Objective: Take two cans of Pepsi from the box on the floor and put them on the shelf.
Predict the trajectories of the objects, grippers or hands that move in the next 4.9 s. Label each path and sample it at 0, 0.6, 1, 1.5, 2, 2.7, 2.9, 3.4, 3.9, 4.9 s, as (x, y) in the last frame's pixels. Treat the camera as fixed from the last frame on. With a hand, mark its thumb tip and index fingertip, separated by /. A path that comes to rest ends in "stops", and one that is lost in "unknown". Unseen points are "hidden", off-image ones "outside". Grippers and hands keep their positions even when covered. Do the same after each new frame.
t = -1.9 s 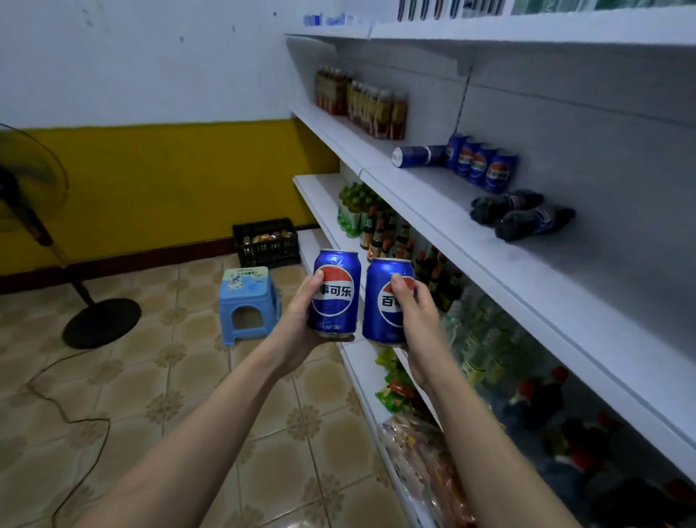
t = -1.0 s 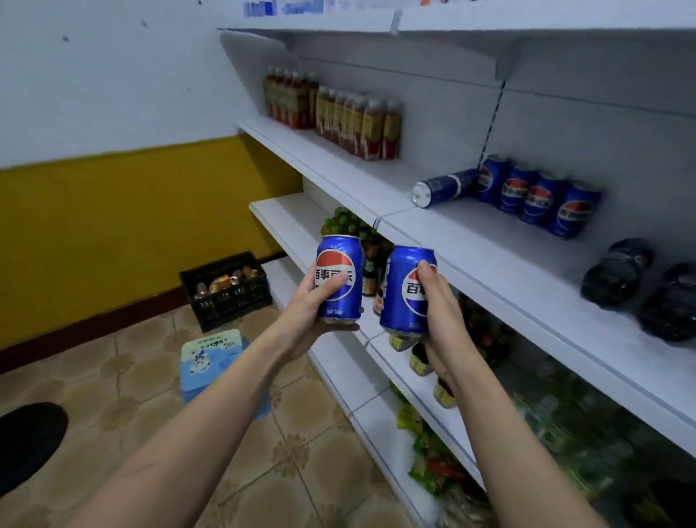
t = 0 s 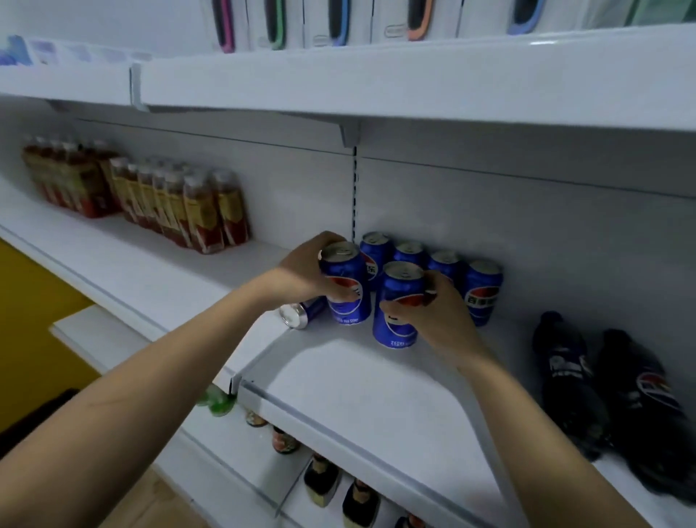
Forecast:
blue Pepsi can: (346, 283) (360, 275) (355, 273) (346, 270) (344, 259) hidden hidden hidden hidden hidden
blue Pepsi can: (399, 304) (393, 285) (385, 281) (380, 280) (370, 299) hidden hidden hidden hidden hidden
left hand: (355, 292)/(349, 250) (363, 290)/(379, 245) (359, 286)/(378, 242) (361, 286)/(376, 240) (435, 247)/(451, 228) unknown
right hand: (385, 307)/(402, 281) (380, 288)/(415, 260) (377, 284)/(417, 261) (377, 289)/(422, 267) (478, 262)/(499, 256) unknown

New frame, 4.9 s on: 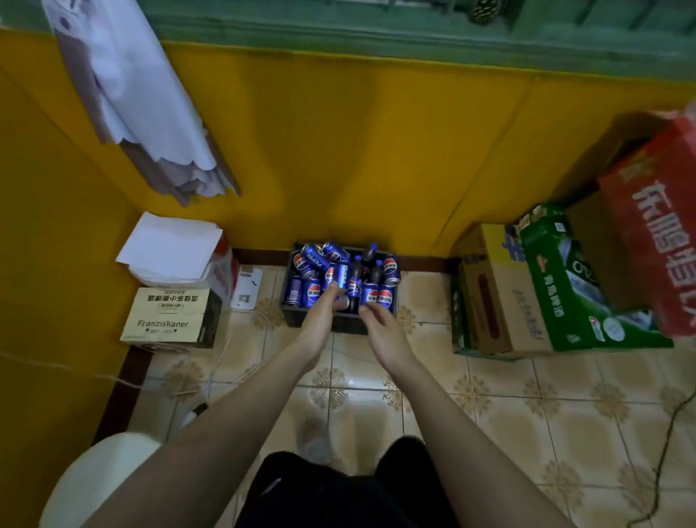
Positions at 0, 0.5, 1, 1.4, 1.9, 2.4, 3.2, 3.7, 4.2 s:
blue Pepsi can: (341, 274) (341, 274) (344, 269) (342, 271) (332, 256) (325, 272) outside hidden hidden
blue Pepsi can: (370, 296) (370, 296) (369, 293) (366, 296) (371, 271) (352, 255) outside hidden hidden
left hand: (335, 283)/(348, 288) (350, 284)/(352, 287) (351, 282)/(337, 277) (352, 280)/(332, 273) (345, 261)/(326, 261) (336, 272)/(317, 272) outside unknown
right hand: (362, 304)/(361, 298) (368, 296)/(367, 301) (363, 292)/(374, 292) (357, 298)/(374, 292) (361, 273)/(375, 262) (342, 257)/(346, 240) outside unknown

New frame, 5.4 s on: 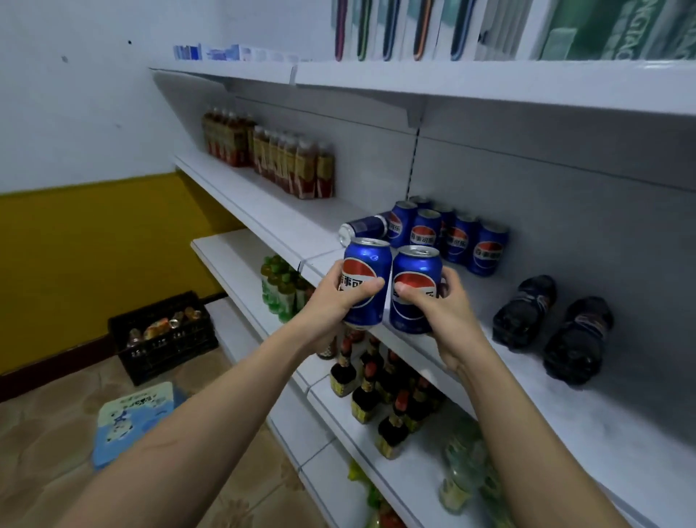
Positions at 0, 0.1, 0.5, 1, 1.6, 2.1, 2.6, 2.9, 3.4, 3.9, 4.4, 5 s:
blue Pepsi can: (364, 282) (376, 266) (413, 252) (435, 250) (441, 251) (450, 247) (450, 244) (448, 242) (446, 241) (446, 241) (446, 241) hidden
blue Pepsi can: (415, 288) (422, 274) (452, 261) (469, 259) (468, 259) (474, 257) (472, 254) (472, 255) (471, 256) (471, 256) (471, 256) hidden
left hand: (385, 284)/(370, 264) (395, 269)/(384, 251) (426, 256)/(416, 238) (443, 259)/(435, 236) (437, 273)/(434, 241) (446, 268)/(437, 238) (448, 266)/(435, 235) (447, 265)/(433, 234) (460, 254)/(453, 240) (499, 280)/(516, 296) outside unknown
right hand: (395, 284)/(420, 260) (403, 270)/(430, 251) (432, 257)/(456, 239) (451, 256)/(474, 244) (454, 265)/(471, 248) (460, 259)/(481, 249) (463, 259)/(474, 249) (459, 259)/(475, 249) (482, 253)/(485, 246) (535, 306)/(552, 308) outside unknown

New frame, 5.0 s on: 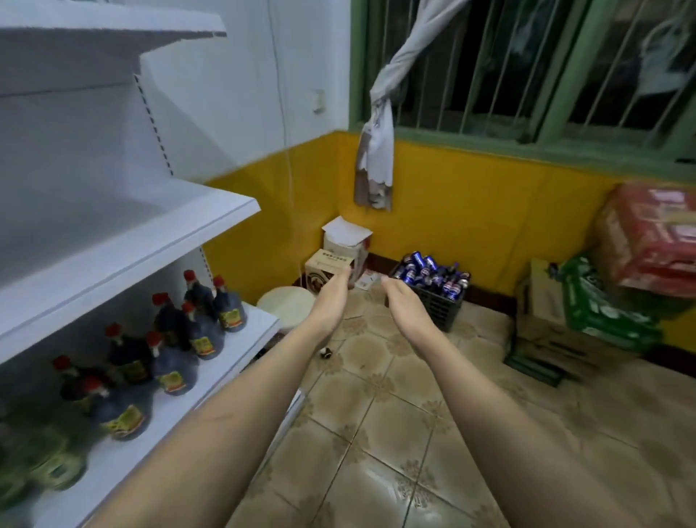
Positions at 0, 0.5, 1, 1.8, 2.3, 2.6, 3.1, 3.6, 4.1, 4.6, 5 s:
blue Pepsi can: hidden (418, 260) (418, 260) (418, 260) (418, 260) (418, 260) (419, 261) (418, 256) (421, 219) (416, 186) (410, 181)
blue Pepsi can: hidden hidden hidden (420, 282) (420, 282) (420, 282) (420, 280) (425, 270) (439, 215) (435, 183) (422, 179)
left hand: (348, 263)/(358, 271) (391, 239)/(392, 247) (413, 214)/(417, 224) (429, 201)/(428, 213) (418, 232)/(416, 237) (417, 253)/(413, 253) (422, 256)/(414, 254) (421, 255)/(416, 248) (422, 212)/(420, 213) (419, 174)/(418, 184) (412, 167)/(405, 178)
right hand: (384, 273)/(380, 274) (406, 247)/(404, 254) (426, 223)/(426, 231) (436, 213)/(435, 222) (425, 246)/(424, 252) (422, 268)/(430, 274) (419, 277)/(427, 281) (421, 267)/(431, 268) (443, 204)/(436, 213) (433, 170)/(431, 179) (421, 166)/(417, 171)

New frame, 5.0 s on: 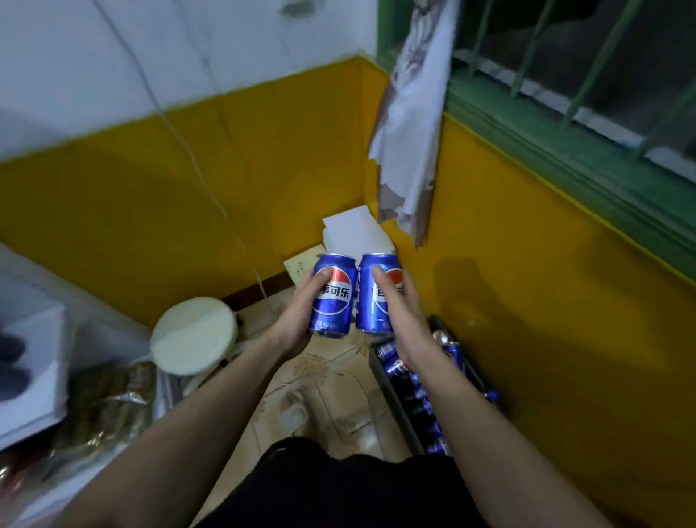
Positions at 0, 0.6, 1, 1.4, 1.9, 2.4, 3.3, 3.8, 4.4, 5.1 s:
blue Pepsi can: (333, 294) outside outside hidden hidden hidden hidden hidden hidden hidden
blue Pepsi can: (380, 293) (40, 373) outside outside hidden hidden hidden outside outside outside
left hand: (334, 272)/(338, 271) outside outside unknown
right hand: (370, 272)/(378, 265) (4, 330)/(16, 342) outside unknown

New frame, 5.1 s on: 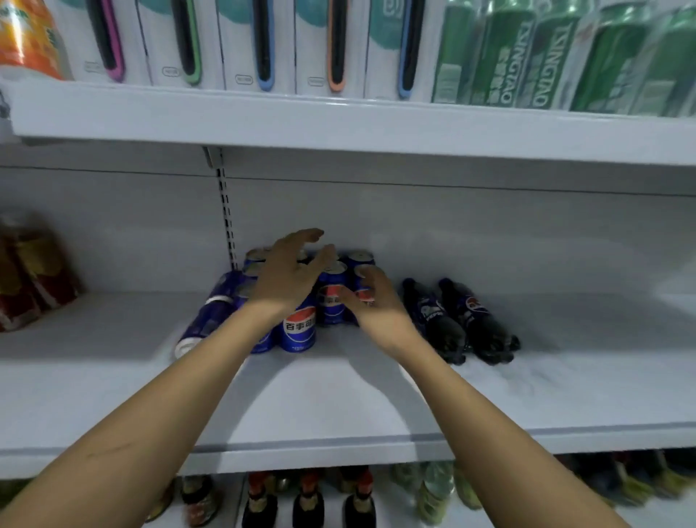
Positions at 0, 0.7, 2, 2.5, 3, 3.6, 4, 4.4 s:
left hand: (331, 245)/(324, 231) outside outside outside outside outside outside outside
right hand: (340, 290)/(351, 277) outside outside outside outside outside outside outside

